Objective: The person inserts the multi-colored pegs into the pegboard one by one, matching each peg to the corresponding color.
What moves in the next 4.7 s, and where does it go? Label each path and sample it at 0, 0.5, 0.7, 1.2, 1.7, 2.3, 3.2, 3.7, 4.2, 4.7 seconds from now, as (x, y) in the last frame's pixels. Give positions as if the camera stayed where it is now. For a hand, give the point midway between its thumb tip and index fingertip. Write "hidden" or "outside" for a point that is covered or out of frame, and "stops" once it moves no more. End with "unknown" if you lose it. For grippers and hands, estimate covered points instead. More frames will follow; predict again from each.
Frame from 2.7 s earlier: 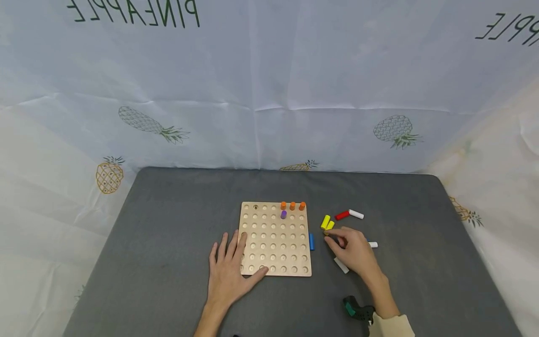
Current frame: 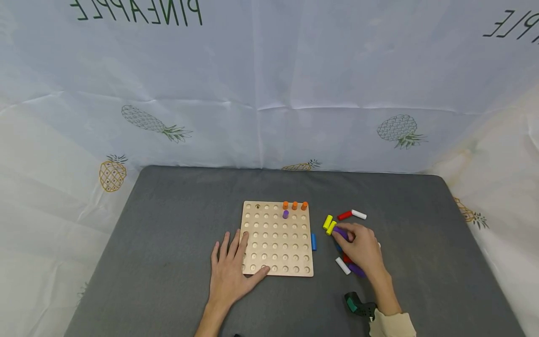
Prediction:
purple peg: (341, 232) (333, 227) (329, 225) (317, 221) (305, 215) (296, 214) stops
right hand: (336, 234) (329, 230) (325, 229) (314, 224) (303, 217) (295, 215) (294, 215) (293, 216) (293, 215) (299, 225)

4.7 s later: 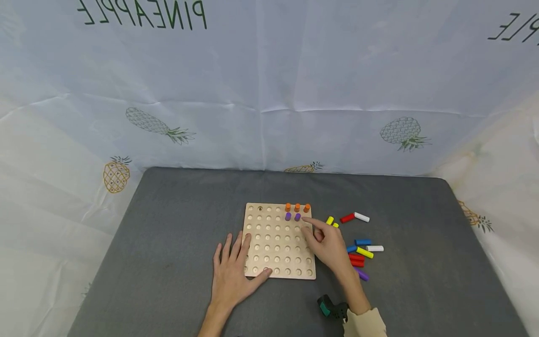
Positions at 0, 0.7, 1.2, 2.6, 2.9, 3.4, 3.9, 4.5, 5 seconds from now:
purple peg: (362, 275) (362, 275) (362, 275) (361, 273) (360, 269) (354, 261) (343, 247) (328, 232) (319, 222)
right hand: (302, 227) (332, 260) (352, 272) (357, 278) (356, 272) (351, 265) (340, 253) (325, 237) (314, 226)

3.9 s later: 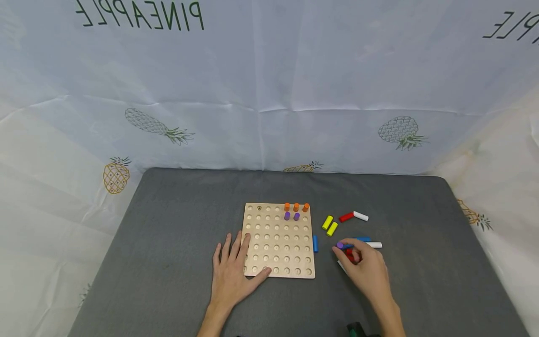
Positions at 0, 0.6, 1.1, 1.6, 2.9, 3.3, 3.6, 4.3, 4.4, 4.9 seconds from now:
purple peg: (341, 245) (327, 231) (318, 221) (308, 218) stops
right hand: (338, 252) (323, 236) (313, 225) (307, 221) (305, 219) (306, 219) (310, 229) (315, 241) stops

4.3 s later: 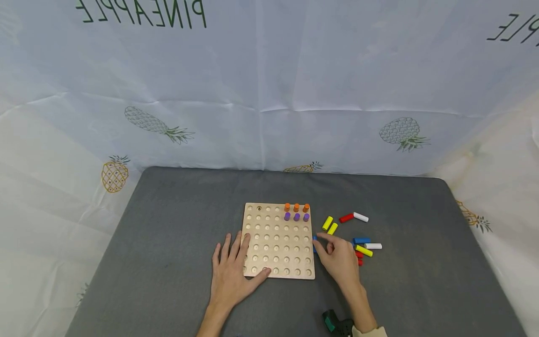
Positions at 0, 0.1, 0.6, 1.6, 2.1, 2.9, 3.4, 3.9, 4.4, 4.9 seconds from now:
blue peg: (315, 241) (315, 241) (315, 241) (322, 237) (313, 227) (293, 223) (288, 225) stops
right hand: (316, 242) (316, 242) (317, 244) (319, 239) (310, 231) (291, 227) (287, 228) stops

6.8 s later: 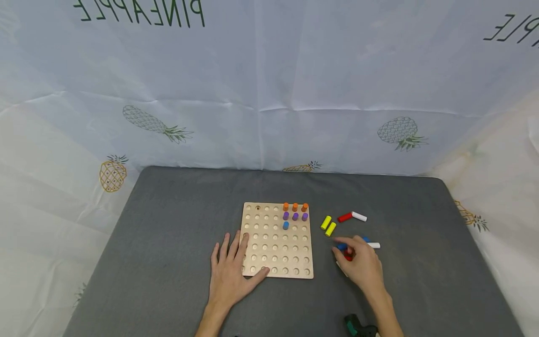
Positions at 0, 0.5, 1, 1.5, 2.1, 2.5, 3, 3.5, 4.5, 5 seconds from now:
blue peg: (343, 246) (343, 246) (340, 242) (339, 242) (333, 239) (326, 234) (320, 231) (309, 225) (297, 225) (296, 225)
left hand: (257, 253) (257, 253) (257, 253) (255, 247) (251, 239) (250, 238) unknown
right hand: (335, 249) (341, 249) (336, 244) (337, 245) (331, 241) (324, 238) (317, 234) (306, 230) (295, 229) (294, 229)

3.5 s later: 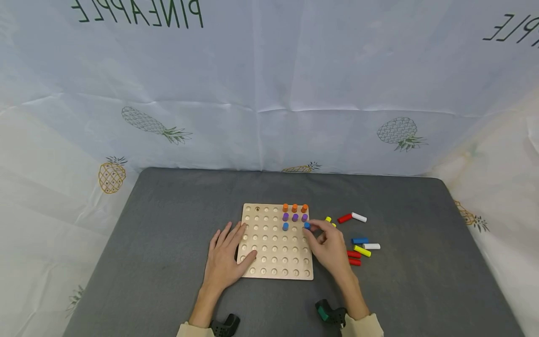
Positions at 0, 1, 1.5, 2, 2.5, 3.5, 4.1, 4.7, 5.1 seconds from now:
blue peg: (308, 226) (296, 226) stops
right hand: (305, 231) (294, 230) (294, 230) (294, 230) (300, 232) (349, 241) (356, 242) (351, 237) (352, 236)

